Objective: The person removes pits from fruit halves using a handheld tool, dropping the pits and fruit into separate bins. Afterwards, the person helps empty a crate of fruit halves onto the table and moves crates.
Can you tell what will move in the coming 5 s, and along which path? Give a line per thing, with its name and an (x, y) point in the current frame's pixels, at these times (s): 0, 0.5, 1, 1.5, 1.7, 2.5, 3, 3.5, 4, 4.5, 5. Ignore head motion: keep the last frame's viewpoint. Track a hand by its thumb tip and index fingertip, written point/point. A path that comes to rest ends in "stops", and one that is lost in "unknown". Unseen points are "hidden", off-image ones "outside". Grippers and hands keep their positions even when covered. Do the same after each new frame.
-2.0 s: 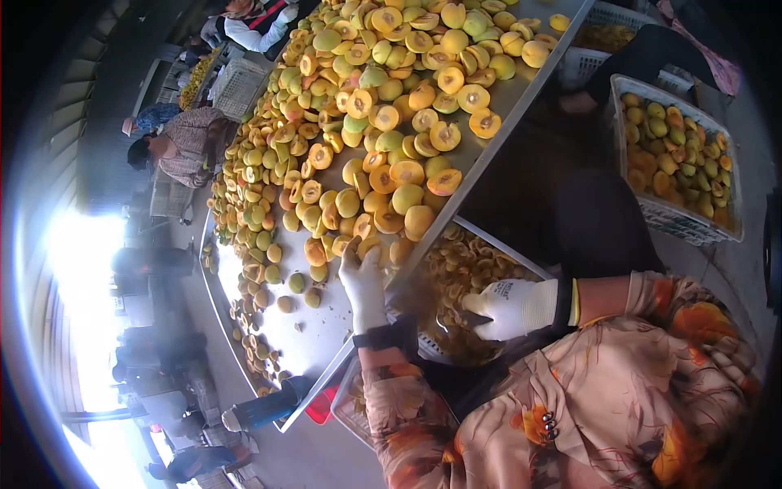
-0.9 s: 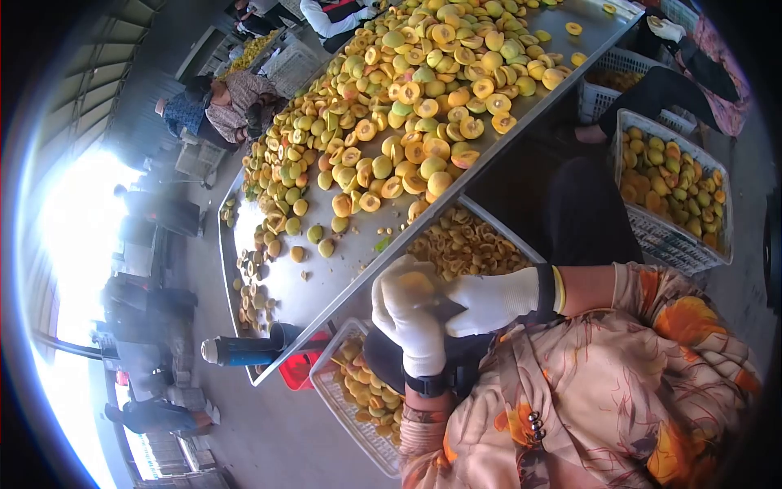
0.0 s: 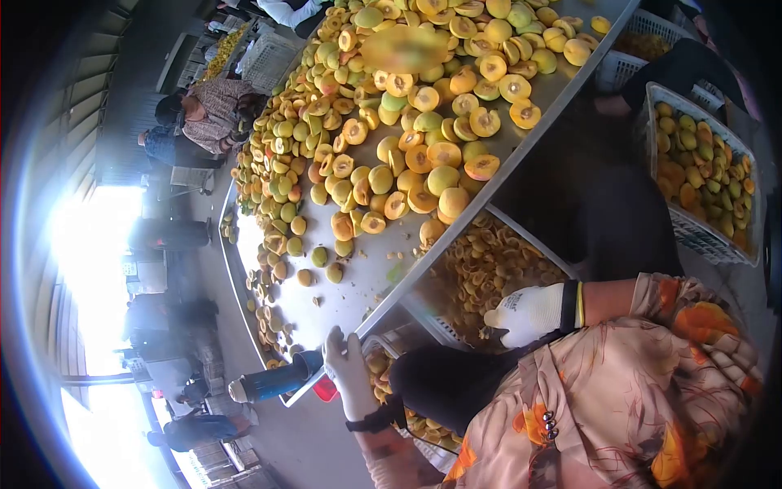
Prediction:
metal pitting knife: (489, 331) (487, 331) (487, 347) (487, 365) (487, 374) (480, 376) (476, 378) (477, 370) (467, 361) (464, 359) (457, 352)
yellow peach half: hidden hidden hidden hidden (426, 382) (447, 405) (446, 391) (442, 378) (428, 373) (431, 358) (425, 347)
left hand: (354, 336)/(339, 329) (381, 231)/(367, 211) unknown

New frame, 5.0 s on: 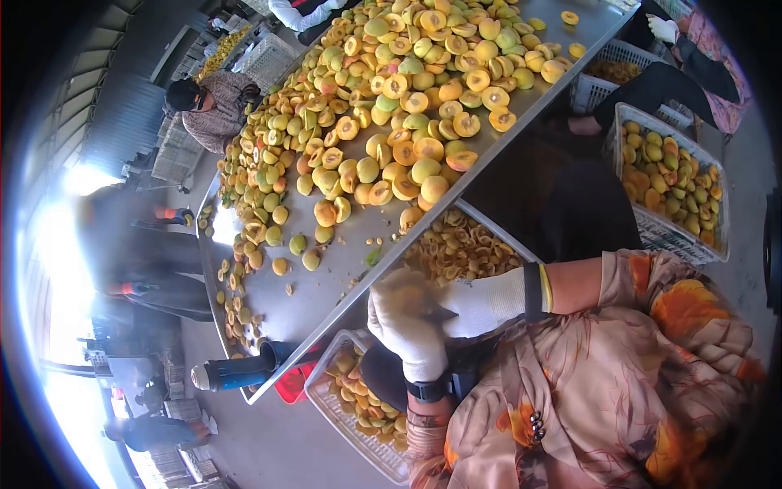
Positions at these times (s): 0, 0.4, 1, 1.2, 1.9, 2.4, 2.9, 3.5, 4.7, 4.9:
metal pitting knife: (437, 314) (435, 311) (470, 314) (476, 313) (460, 258) (451, 315) (444, 328) (450, 317) hidden hidden
yellow peach half: (409, 298) (407, 289) (346, 359) hidden hidden hidden hidden hidden hidden hidden
yellow-orange peach half: hidden hidden hidden hidden (387, 220) (422, 296) (415, 313) (428, 296) (435, 298) (448, 301)
left hand: (369, 287)/(404, 277) (362, 274)/(415, 277) (321, 345)/(336, 336) (334, 335)/(316, 331) (394, 225)/(379, 208) (395, 301)/(409, 274) (388, 317)/(396, 292) (397, 288)/(415, 280) (400, 280)/(439, 276) (426, 268)/(453, 281)
right hand: (438, 327)/(424, 320) (442, 330)/(429, 323) (488, 328)/(481, 319) (495, 318)/(490, 312) (467, 277)/(465, 265) (451, 328)/(447, 315) (438, 343)/(438, 335) (445, 322)/(444, 313) (475, 298)/(471, 284) (487, 293)/(482, 280)

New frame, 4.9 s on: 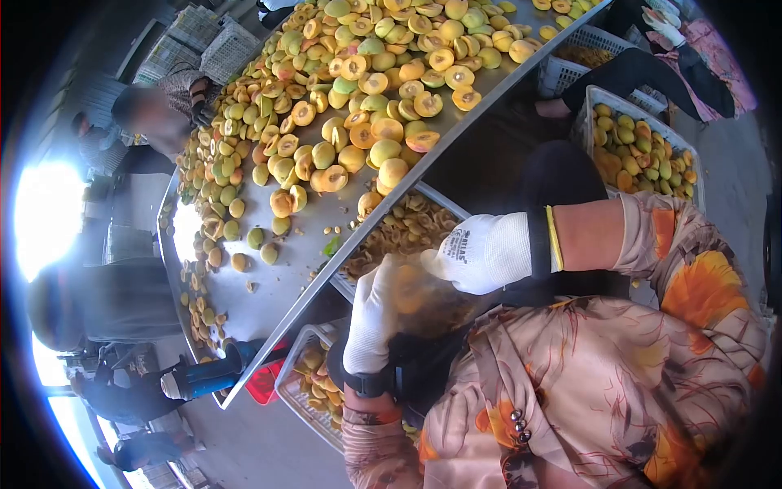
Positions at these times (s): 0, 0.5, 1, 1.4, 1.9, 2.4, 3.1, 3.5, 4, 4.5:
metal pitting knife: hidden hidden (417, 283) (400, 288) (394, 290) (406, 280) (442, 278) (449, 280) (458, 270) (463, 288)
yellow-orange peach half: (411, 291) (425, 303) (385, 272) (364, 273) (359, 278) (374, 263) (424, 260) (435, 262) (456, 246) (438, 269)
left hand: (385, 256)/(416, 269) (415, 266)/(435, 278) (372, 273)/(375, 249) (329, 272)/(359, 254) (319, 274)/(355, 258) (322, 258)/(365, 243) (357, 242)/(406, 232) (366, 244)/(415, 232) (405, 217)/(447, 228) (361, 238)/(435, 227)
right hand: (454, 280)/(448, 266) (474, 294)/(466, 286) (420, 294)/(414, 285) (398, 301)/(391, 298) (396, 303)/(392, 303) (417, 304)/(411, 303) (442, 297)/(397, 277) (453, 297)/(392, 260) (465, 292)/(431, 283) (496, 330)/(498, 322)

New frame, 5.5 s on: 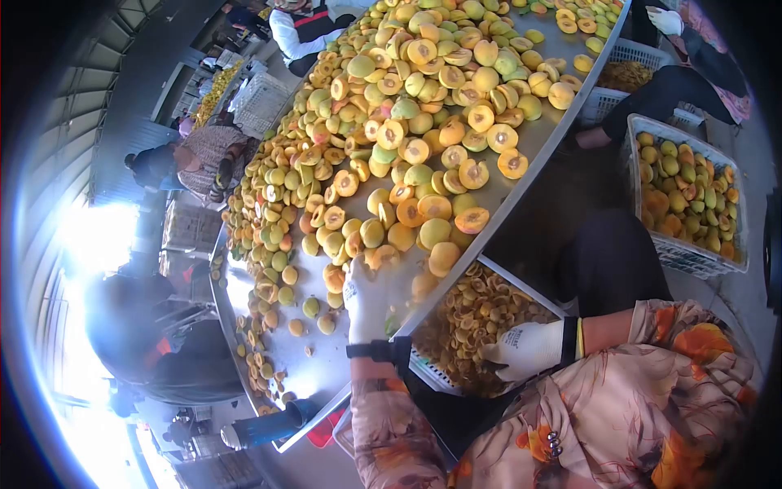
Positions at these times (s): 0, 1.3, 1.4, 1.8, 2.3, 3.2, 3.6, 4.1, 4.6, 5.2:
metal pitting knife: (491, 366) (461, 400) (464, 405) (469, 417) (469, 407) (467, 383) (469, 377) (464, 392) (448, 409) (479, 398)
yellow peach half: (385, 257) (405, 379) (418, 391) (432, 396) (439, 382) (430, 366) (433, 360) (437, 373) (414, 379) hidden
left hand: (391, 271)/(365, 261) (381, 399)/(397, 367) (393, 418)/(412, 382) (405, 422)/(421, 389) (409, 401)/(421, 373) (395, 381)/(429, 354) (401, 381)/(429, 347) (399, 396)/(431, 358) (358, 411)/(407, 372) (342, 443)/(350, 434)
right hand: (505, 371)/(497, 359) (470, 410)/(459, 389) (466, 417)/(456, 398) (471, 429)/(453, 414) (479, 429)/(458, 410) (479, 398)/(465, 391) (476, 394)/(461, 384) (468, 410)/(447, 395) (453, 438)/(454, 427) (488, 409)/(489, 397)

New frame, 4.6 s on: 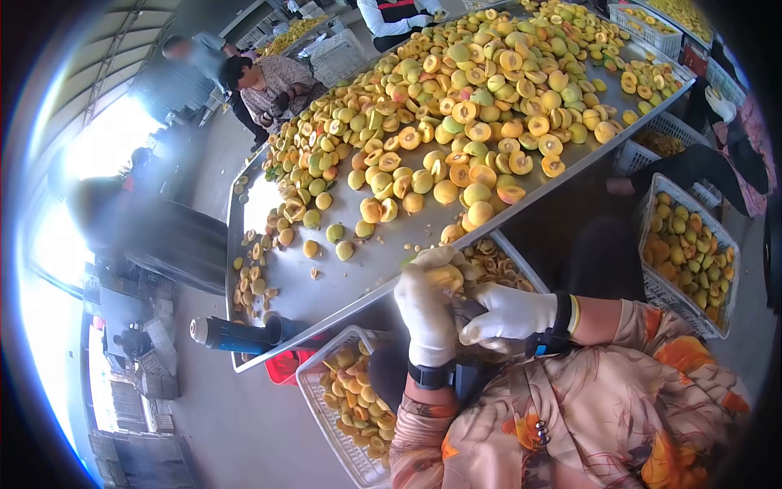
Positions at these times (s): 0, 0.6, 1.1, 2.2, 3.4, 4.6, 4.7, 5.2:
metal pitting knife: (468, 311) (480, 337) (483, 320) (441, 375) (445, 317) (458, 309) (459, 308) (471, 333)
orange-red peach half: (413, 203) (413, 203) (380, 199) (402, 408) (418, 286) (439, 282) (440, 287) (342, 367)
left hand: (405, 265)/(449, 258) (334, 346)/(343, 342) (379, 204)/(361, 201) (379, 357)/(397, 335) (389, 289)/(403, 267) (419, 274)/(439, 268) (413, 273)/(443, 270) (318, 365)/(343, 341)
right hand: (466, 340)/(465, 335) (487, 347)/(488, 340) (490, 322)/(495, 318) (440, 390)/(437, 373) (448, 339)/(420, 316) (470, 335)/(464, 330) (477, 339)/(478, 338) (482, 346)/(475, 332)

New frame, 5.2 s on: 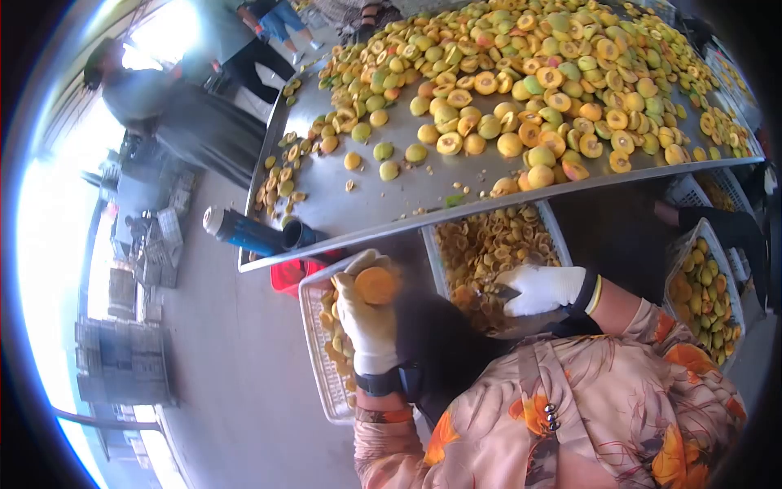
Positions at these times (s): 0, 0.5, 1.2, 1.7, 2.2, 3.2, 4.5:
metal pitting knife: (501, 292) (509, 310) (514, 281) (513, 214) (486, 207) (476, 182) outside
yellow-green peach half: hidden hidden (417, 143) (450, 153) (472, 179) (450, 137) outside
left hand: (338, 278)/(371, 259) (400, 392)/(383, 386) (423, 148)/(413, 140) (452, 144)/(453, 143) (456, 163)/(469, 164) (435, 127)/(451, 140) outside/(519, 8)
right hand: (509, 309)/(504, 292) (517, 318)/(517, 308) (518, 290)/(515, 281) (508, 229)/(514, 218) (481, 221)/(482, 202) (469, 184)/(466, 190) unknown

